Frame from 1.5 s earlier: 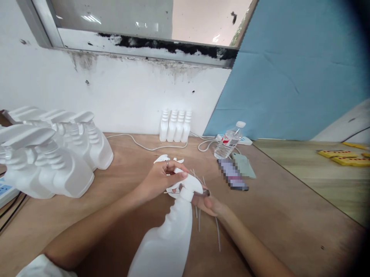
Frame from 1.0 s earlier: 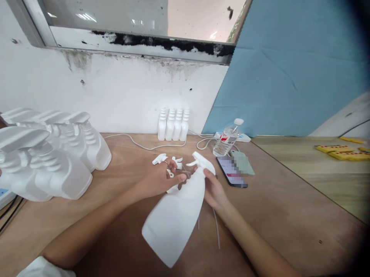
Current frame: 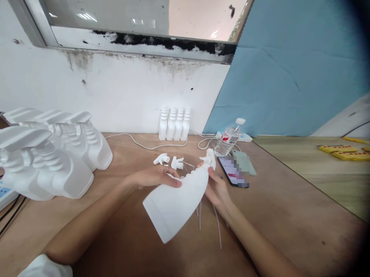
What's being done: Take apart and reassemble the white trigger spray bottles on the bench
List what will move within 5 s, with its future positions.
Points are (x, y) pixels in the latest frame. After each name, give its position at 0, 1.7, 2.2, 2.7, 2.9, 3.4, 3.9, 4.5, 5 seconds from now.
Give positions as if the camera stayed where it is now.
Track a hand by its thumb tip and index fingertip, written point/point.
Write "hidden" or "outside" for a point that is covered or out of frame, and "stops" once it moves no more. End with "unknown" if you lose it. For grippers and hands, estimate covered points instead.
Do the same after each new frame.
white plastic bottle: (175, 204) (146, 147) (149, 125) (156, 125) stops
white trigger spray head: (209, 159) (238, 152) (229, 151) (219, 151) (216, 153) (213, 150) (209, 154) (177, 179) (168, 174)
thin metal prying tool: (190, 165) (225, 159) (224, 162) (221, 167) (215, 169) (209, 168) (217, 169) (198, 189) (206, 184)
translucent dip tube: hidden (215, 168) (212, 198) (217, 196) (217, 199) (212, 199) (204, 200) (201, 213) (199, 212)
left hand: (184, 186)/(181, 185) (145, 140)/(152, 142) (153, 134)/(144, 124) (157, 135)/(149, 125) (156, 141)/(154, 133) (186, 212)/(188, 207) (179, 191)/(175, 191) (176, 181)/(179, 170) (175, 177)/(173, 167)
right hand: (208, 167)/(202, 165) (240, 157)/(237, 155) (231, 161)/(228, 155) (223, 159)/(224, 162) (223, 159)/(221, 162) (216, 159)/(213, 164) (211, 163)/(206, 157) (187, 187)/(182, 174) (199, 177)/(197, 175)

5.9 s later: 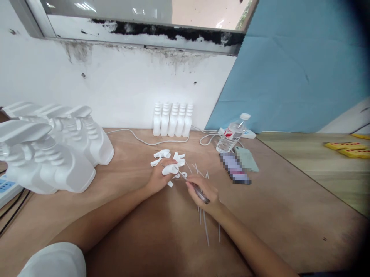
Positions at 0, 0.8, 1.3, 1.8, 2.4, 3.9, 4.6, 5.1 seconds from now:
white trigger spray head: (171, 169) (174, 176) (173, 175) (174, 176) (174, 174) (173, 175) (173, 175) (171, 173)
thin metal prying tool: (197, 191) (210, 183) (207, 188) (201, 193) (206, 185) (202, 179) (206, 185) (210, 171)
left hand: (177, 171)/(177, 164) (179, 178)/(183, 171) (180, 177)/(182, 169) (177, 176)/(182, 171) (179, 176)/(182, 174) (183, 182)/(182, 175) (183, 180)/(181, 175) (180, 176)/(179, 171)
right hand: (190, 184)/(185, 182) (199, 177)/(204, 185) (197, 181)/(198, 188) (193, 183)/(194, 190) (197, 176)/(201, 185) (195, 174)/(194, 176) (200, 175)/(186, 180) (218, 159)/(202, 164)

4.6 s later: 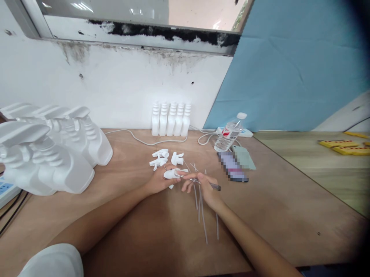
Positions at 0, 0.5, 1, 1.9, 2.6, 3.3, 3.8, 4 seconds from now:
white trigger spray head: (172, 174) (170, 172) (152, 155) (147, 155) stops
thin metal prying tool: (203, 183) (207, 170) (210, 172) (207, 173) (206, 172) (202, 185) (212, 173) hidden
white plastic bottle: (98, 145) (98, 145) (98, 145) (101, 149) (105, 143) (173, 238) (178, 225) (184, 202)
white trigger spray head: (79, 112) (79, 112) (79, 112) (84, 116) (94, 113) (187, 180) (202, 165) (213, 155)
left hand: (181, 179)/(180, 174) (178, 176)/(177, 170) (156, 156)/(155, 152) (97, 118)/(91, 112) (98, 117)/(98, 108) (188, 176)/(185, 172) (185, 173)/(181, 172) (185, 176)/(187, 181)
right hand: (198, 173)/(184, 179) (216, 158)/(199, 163) (211, 160)/(201, 171) (207, 161)/(198, 173) (206, 161)/(198, 172) (202, 190)/(186, 187) (201, 171)/(196, 173) (212, 160)/(206, 162)

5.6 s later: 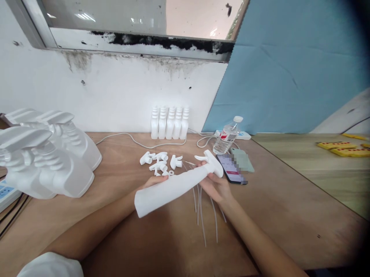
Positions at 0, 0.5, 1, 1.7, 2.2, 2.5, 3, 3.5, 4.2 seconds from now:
thin metal prying tool: (199, 168) (217, 160) (214, 167) (211, 168) (209, 173) (208, 178) (199, 186) (195, 181) (197, 181)
white plastic bottle: (168, 192) (154, 184) (134, 136) (145, 124) stops
white trigger spray head: (212, 163) (230, 156) (213, 153) (212, 153) (210, 155) (210, 156) (187, 165) (172, 166) (168, 169)
translucent dip tube: hidden (208, 164) (217, 208) (213, 208) (208, 205) (204, 206) (213, 221) (217, 220) (213, 196)
right hand: (208, 173)/(205, 164) (233, 162)/(230, 156) (219, 159)/(212, 155) (218, 159)/(209, 157) (217, 160)/(206, 158) (217, 160)/(206, 159) (195, 169)/(191, 178) (197, 165)/(186, 176) (191, 178)/(191, 175)

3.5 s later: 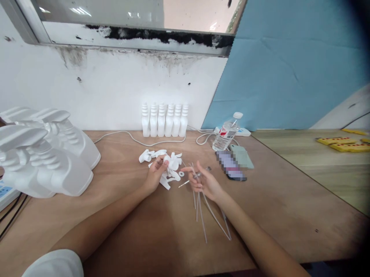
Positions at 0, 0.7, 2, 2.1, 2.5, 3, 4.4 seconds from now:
thin metal prying tool: (194, 178) (196, 179) (191, 183) (190, 184) (182, 192) (193, 193) (182, 192)
white trigger spray head: (171, 163) (167, 166) (166, 169) (166, 169) (165, 168) (170, 172) (167, 171)
translucent dip tube: (216, 216) (212, 193) stops
left hand: (168, 163)/(169, 160) (166, 159)/(166, 164) (165, 160)/(166, 165) (164, 159)/(165, 165) (163, 157)/(164, 164) (171, 165)/(171, 167) (166, 160)/(167, 166)
right hand: (196, 162)/(185, 173) (190, 175)/(190, 172) (185, 173)/(178, 180) (183, 175)/(176, 183) (175, 187)/(170, 191) (182, 182)/(187, 196) (173, 191)/(167, 185)

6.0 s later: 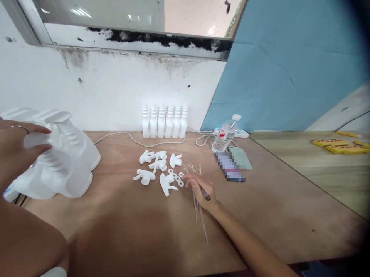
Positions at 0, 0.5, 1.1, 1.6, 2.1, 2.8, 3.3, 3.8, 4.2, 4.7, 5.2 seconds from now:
thin metal prying tool: (199, 187) (200, 189) (200, 197) hidden hidden hidden (210, 171) (205, 173) (208, 169) (205, 169) (199, 175)
white plastic bottle: (92, 178) (142, 193) (195, 246) (174, 193) (170, 191) (167, 189) (141, 178) (133, 139) (130, 124) (138, 122) (141, 122)
white trigger spray head with tube: hidden (117, 153) (190, 190) (212, 159) (214, 156) (218, 163) (250, 171) (226, 158) (223, 154) (217, 157) (202, 160)
right hand: (192, 180)/(184, 178) (190, 182)/(183, 183) (198, 214)/(185, 204) (208, 162)/(203, 162) (210, 166)/(205, 161) (208, 168)/(206, 164) (236, 179)/(228, 166) (229, 164)/(212, 164) (222, 159)/(211, 159) (215, 162)/(210, 162) (204, 164)/(197, 164)

